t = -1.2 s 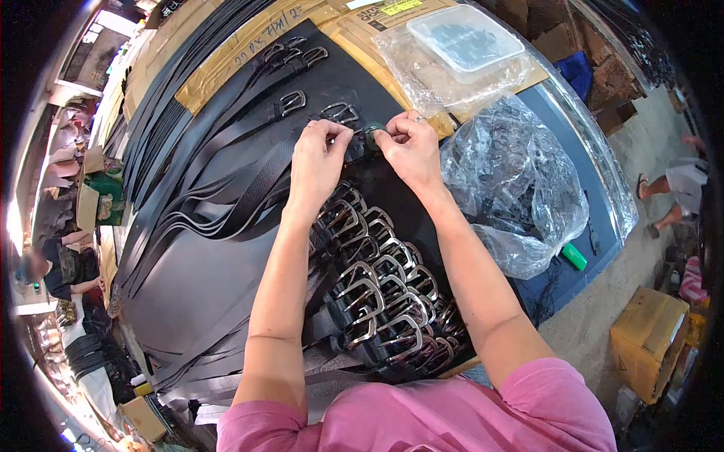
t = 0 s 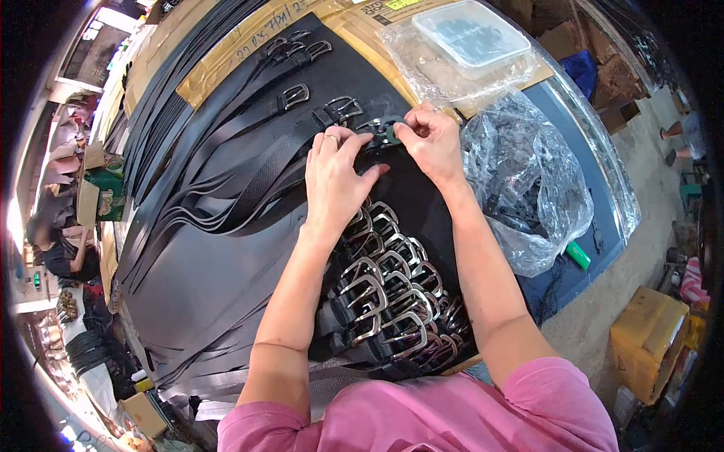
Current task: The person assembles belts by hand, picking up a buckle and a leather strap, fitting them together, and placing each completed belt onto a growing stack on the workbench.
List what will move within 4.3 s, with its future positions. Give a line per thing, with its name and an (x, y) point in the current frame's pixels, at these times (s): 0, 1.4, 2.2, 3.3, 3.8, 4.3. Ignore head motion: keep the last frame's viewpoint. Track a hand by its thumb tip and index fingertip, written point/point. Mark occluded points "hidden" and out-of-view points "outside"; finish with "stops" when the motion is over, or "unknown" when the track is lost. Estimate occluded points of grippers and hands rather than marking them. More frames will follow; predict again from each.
black leather belt with silver buckle: (265, 183) (262, 194) (322, 127) (156, 220) (239, 300) (250, 286)
small green thread snips: (393, 127) (401, 95) hidden hidden (312, 211) (400, 253)
left hand: (378, 170)/(368, 138) (371, 159)/(374, 135) (258, 290)/(232, 233) (94, 393)/(88, 389) (163, 372)/(163, 367) (179, 370)/(178, 369)
right hand: (397, 129)/(409, 137) (405, 102)/(403, 113) unknown

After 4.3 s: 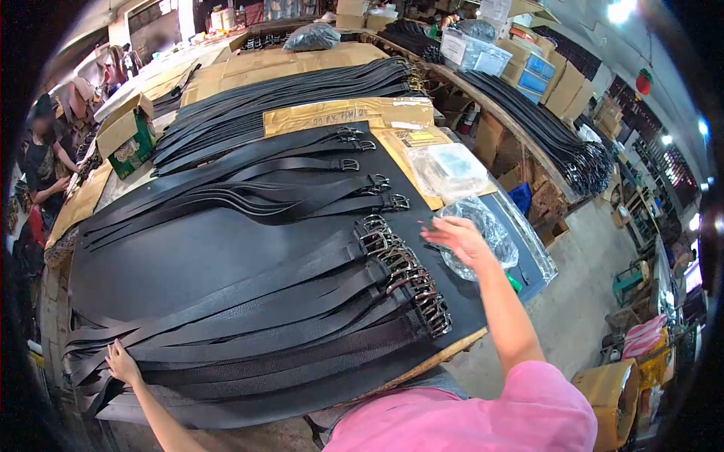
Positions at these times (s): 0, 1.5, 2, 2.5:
black leather belt with silver buckle: (251, 286) (266, 277) stops
small green thread snips: (429, 227) hidden hidden (550, 295)

